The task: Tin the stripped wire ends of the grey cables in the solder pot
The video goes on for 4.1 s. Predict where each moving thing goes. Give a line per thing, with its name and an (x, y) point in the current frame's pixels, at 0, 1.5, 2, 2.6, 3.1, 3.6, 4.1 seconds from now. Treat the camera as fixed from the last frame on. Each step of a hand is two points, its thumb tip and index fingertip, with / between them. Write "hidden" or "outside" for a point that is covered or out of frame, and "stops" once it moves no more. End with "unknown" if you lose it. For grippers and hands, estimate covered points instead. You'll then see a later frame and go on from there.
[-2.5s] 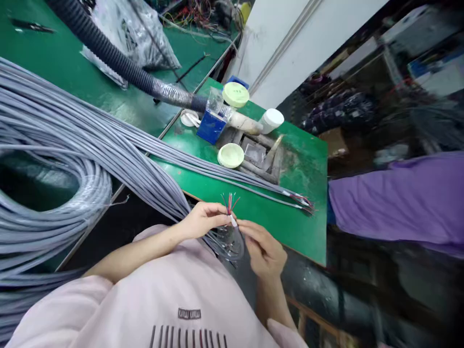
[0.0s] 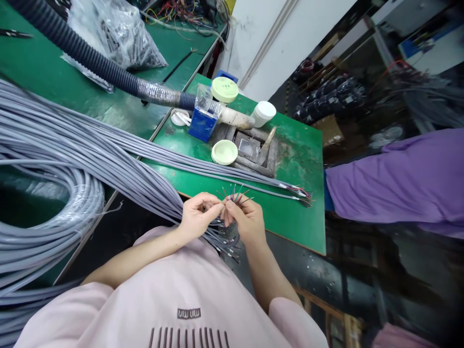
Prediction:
grey cable with stripped wire ends: (235, 215) (248, 193) (262, 186) (257, 185) (259, 206) (231, 221) (230, 227)
left hand: (225, 204)/(220, 205) (213, 191)/(212, 192) (213, 190)/(211, 192) (213, 188)/(212, 191) (215, 188)/(214, 187) (228, 205)/(221, 198) (226, 199)/(216, 202)
right hand: (226, 201)/(223, 206) (223, 152)/(230, 155) (250, 144)/(259, 150) (251, 144)/(260, 151) (245, 169)/(244, 167) (214, 205)/(215, 181) (212, 208)/(212, 184)

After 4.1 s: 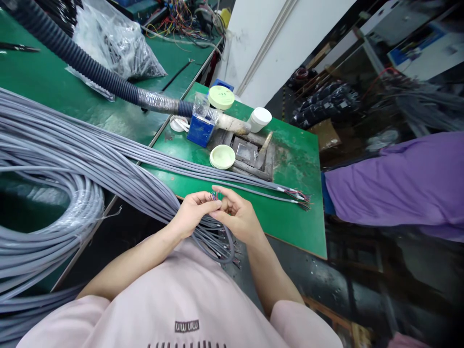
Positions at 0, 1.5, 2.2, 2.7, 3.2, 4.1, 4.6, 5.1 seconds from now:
grey cable with stripped wire ends: (228, 230) (222, 220) (222, 216) (223, 214) (222, 212) (222, 213) (241, 225) (253, 198)
left hand: (223, 203)/(214, 206) (218, 198)/(210, 203) (217, 197)/(214, 200) (219, 196)/(214, 199) (216, 195)/(211, 197) (215, 192)/(210, 196) (213, 194)/(213, 182) (204, 188)/(205, 182)
right hand: (210, 211)/(210, 188) (216, 212)/(215, 190) (218, 212)/(216, 199) (216, 212)/(218, 200) (216, 210)/(213, 201) (216, 209)/(215, 201) (230, 190)/(227, 184) (232, 155)/(230, 155)

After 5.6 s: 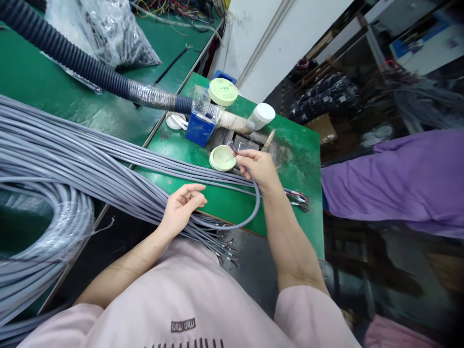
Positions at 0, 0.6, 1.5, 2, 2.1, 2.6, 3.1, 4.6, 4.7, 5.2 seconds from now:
grey cable with stripped wire ends: (257, 203) (260, 193) (227, 187) hidden hidden hidden hidden hidden hidden hidden
grey cable with stripped wire ends: hidden hidden (252, 265) (274, 251) (262, 231) (227, 274) (230, 271) (234, 261) (232, 262) (241, 251)
left hand: (204, 194)/(205, 188) (205, 193)/(206, 186) (227, 196)/(224, 192) (222, 243)/(221, 240) (228, 241)/(229, 230) (235, 225)/(217, 226) (224, 207)/(220, 203) (227, 213)/(227, 216) (226, 212)/(223, 221) (232, 214)/(223, 220)
right hand: (236, 158)/(235, 157) (258, 152)/(257, 152) (270, 274)/(271, 282) (299, 231)/(283, 220) (251, 230)/(238, 225) (222, 235)/(217, 250) (224, 229)/(210, 231) (228, 214)/(220, 229) (228, 212)/(221, 228) (236, 218)/(233, 216)

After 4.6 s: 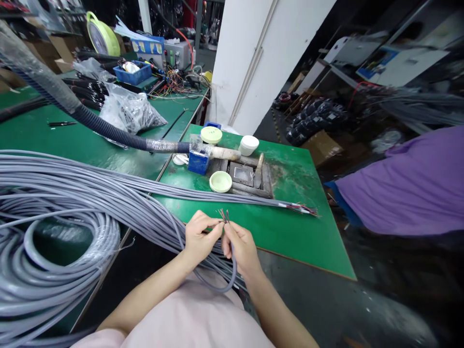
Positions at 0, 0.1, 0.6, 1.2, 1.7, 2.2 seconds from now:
grey cable with stripped wire ends: (234, 266) (233, 267) (236, 253) (234, 243) (230, 255) (235, 252)
left hand: (222, 222)/(223, 225) (221, 222)/(221, 230) (224, 221)/(220, 229) (224, 216)/(221, 221) (216, 227)/(222, 220) (169, 252)/(168, 266)
right hand: (223, 223)/(221, 240) (223, 222)/(222, 239) (230, 225)/(226, 223) (227, 214)/(228, 223) (224, 217)/(230, 224) (224, 216)/(232, 219)

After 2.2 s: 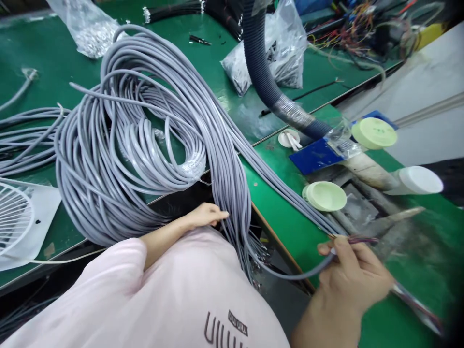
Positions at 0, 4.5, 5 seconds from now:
grey cable with stripped wire ends: (312, 273) (266, 266) (267, 266)
right hand: (332, 233)/(336, 243) (241, 234)/(234, 235) (240, 232)/(232, 233)

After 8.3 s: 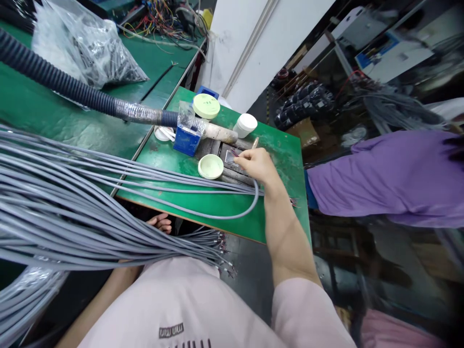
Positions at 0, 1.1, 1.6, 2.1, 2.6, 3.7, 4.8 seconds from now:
grey cable with stripped wire ends: (253, 204) (242, 207) (251, 194) (249, 191) (258, 222) (214, 258) (205, 271)
coiled bundle of grey cables: (62, 217) (52, 220) (67, 218) (68, 217) (23, 227) stops
right hand: (235, 159)/(237, 166) (213, 163)/(214, 166) (242, 155)/(242, 160) (239, 157)/(240, 159) (238, 179)/(237, 187) (207, 230)/(202, 234) (221, 207)/(215, 212)

